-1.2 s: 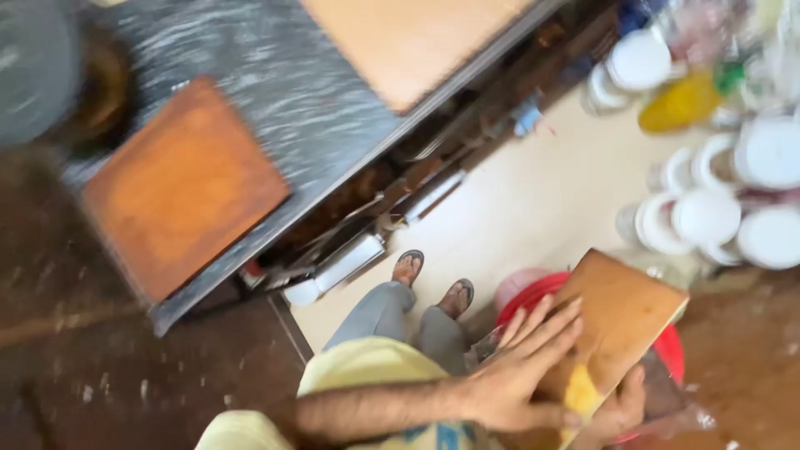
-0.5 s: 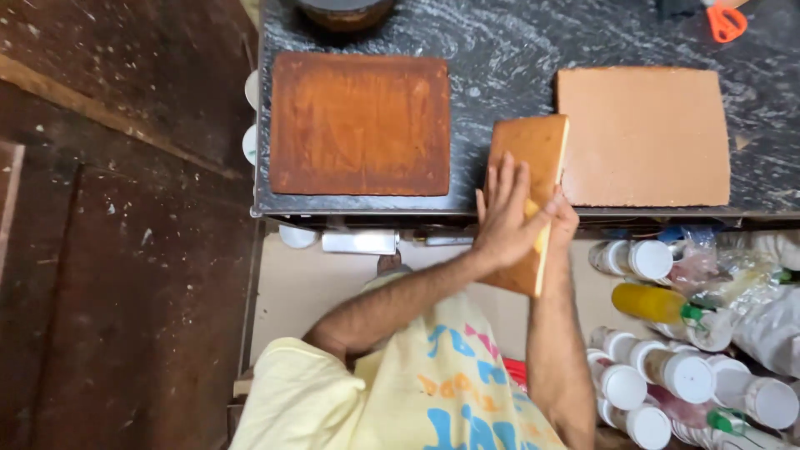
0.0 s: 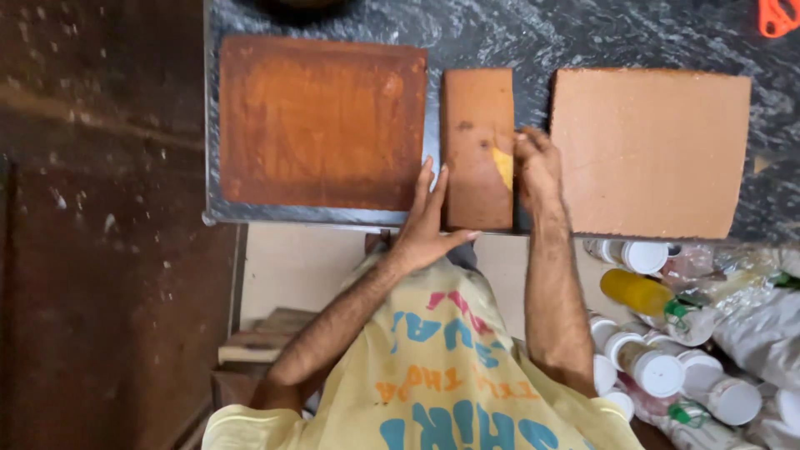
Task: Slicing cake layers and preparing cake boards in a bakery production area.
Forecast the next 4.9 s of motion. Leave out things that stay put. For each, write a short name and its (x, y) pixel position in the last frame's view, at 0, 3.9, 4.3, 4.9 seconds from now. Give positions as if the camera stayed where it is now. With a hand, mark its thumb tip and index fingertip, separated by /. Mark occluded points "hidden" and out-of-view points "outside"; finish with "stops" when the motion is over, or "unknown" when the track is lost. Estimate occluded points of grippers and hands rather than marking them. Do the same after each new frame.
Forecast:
narrow sponge cake slab: (479, 150) (477, 214) stops
right hand: (508, 140)/(501, 127) (479, 289)/(491, 288) (478, 283)/(489, 285) (475, 277)/(488, 279)

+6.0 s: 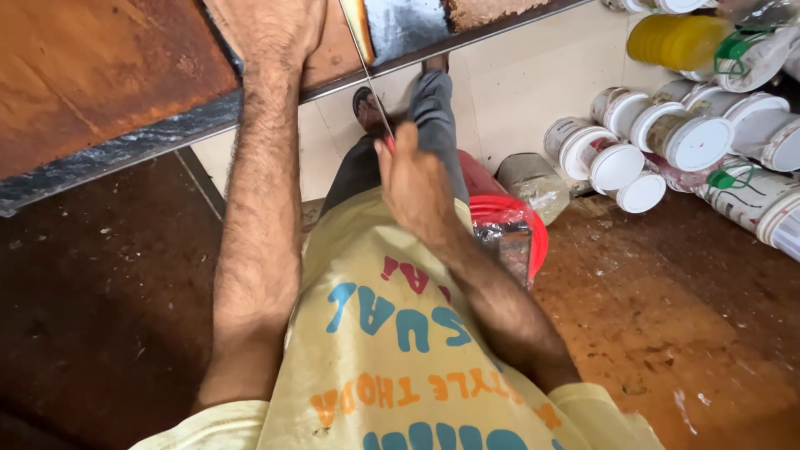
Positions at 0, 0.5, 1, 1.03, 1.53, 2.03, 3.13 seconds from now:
long knife with red handle: (368, 75) (366, 71) (353, 45) (351, 39) outside stops
thin sponge cake strip: (358, 25) (358, 25) (358, 25) (358, 25) (358, 25) outside outside
left hand: (302, 10)/(284, 25) outside unknown
right hand: (376, 139)/(396, 132) (375, 143)/(397, 140) (378, 146)/(398, 145) (378, 142)/(397, 140) (351, 111)/(348, 84) outside unknown

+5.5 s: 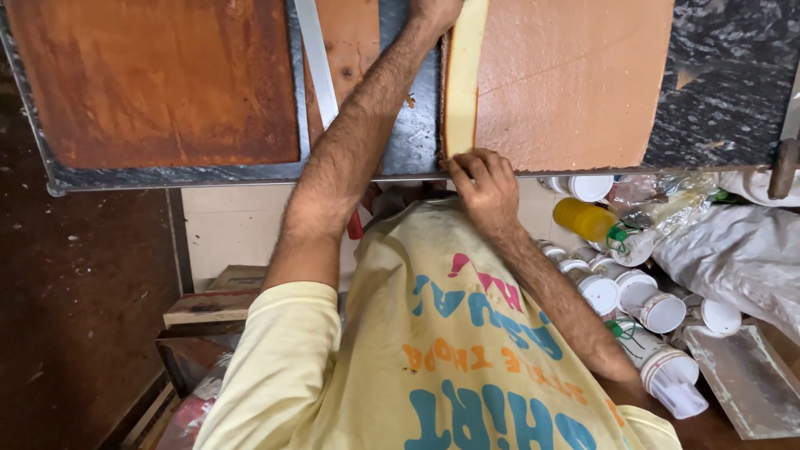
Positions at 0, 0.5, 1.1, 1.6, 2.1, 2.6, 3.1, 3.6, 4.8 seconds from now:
right hand: (458, 178)/(452, 160) (481, 166)/(479, 158) (567, 187)/(569, 175) (569, 187)/(569, 177) (563, 187)/(559, 179) (573, 188)/(567, 179) (575, 184)/(564, 175) (578, 160)/(565, 153) (731, 183)/(727, 168)

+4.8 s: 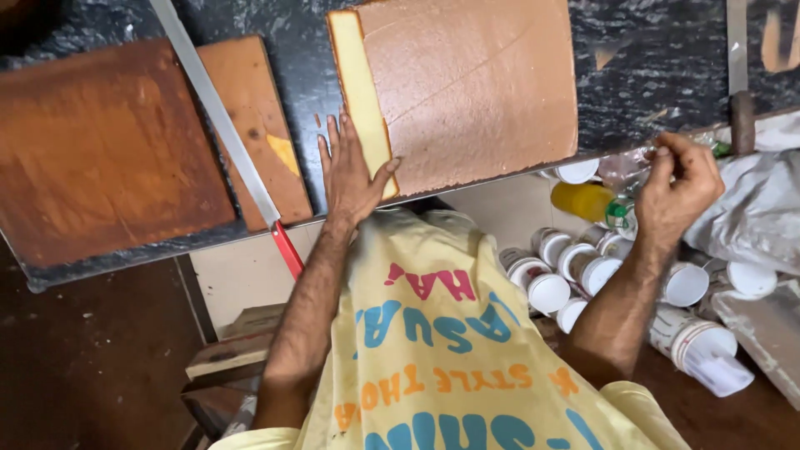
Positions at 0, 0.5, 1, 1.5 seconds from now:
long knife with red handle: (225, 131) (225, 131) (225, 131) (232, 152)
left hand: (399, 161)/(343, 115) (391, 156)/(340, 113) (216, 201)/(174, 180) (192, 183)/(170, 163)
right hand: (670, 157)/(661, 142) (615, 152)/(608, 138) (348, 266)/(335, 239) (279, 250)/(288, 213)

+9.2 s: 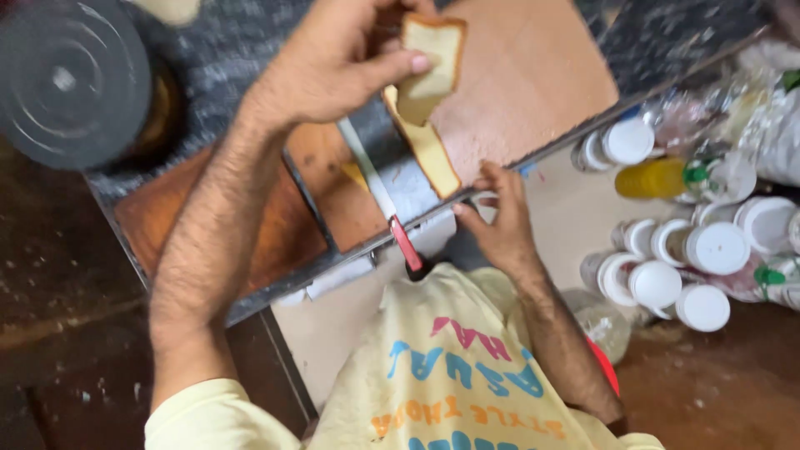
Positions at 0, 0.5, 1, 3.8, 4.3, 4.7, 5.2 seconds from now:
thin sponge cake strip: (425, 81) outside outside outside outside outside outside
left hand: (422, 61)/(433, 19) outside (532, 49)/(513, 34) unknown
right hand: (456, 212)/(479, 166) (553, 121)/(547, 103) outside (641, 77)/(628, 69) (684, 33)/(682, 20) (706, 29)/(704, 15) outside

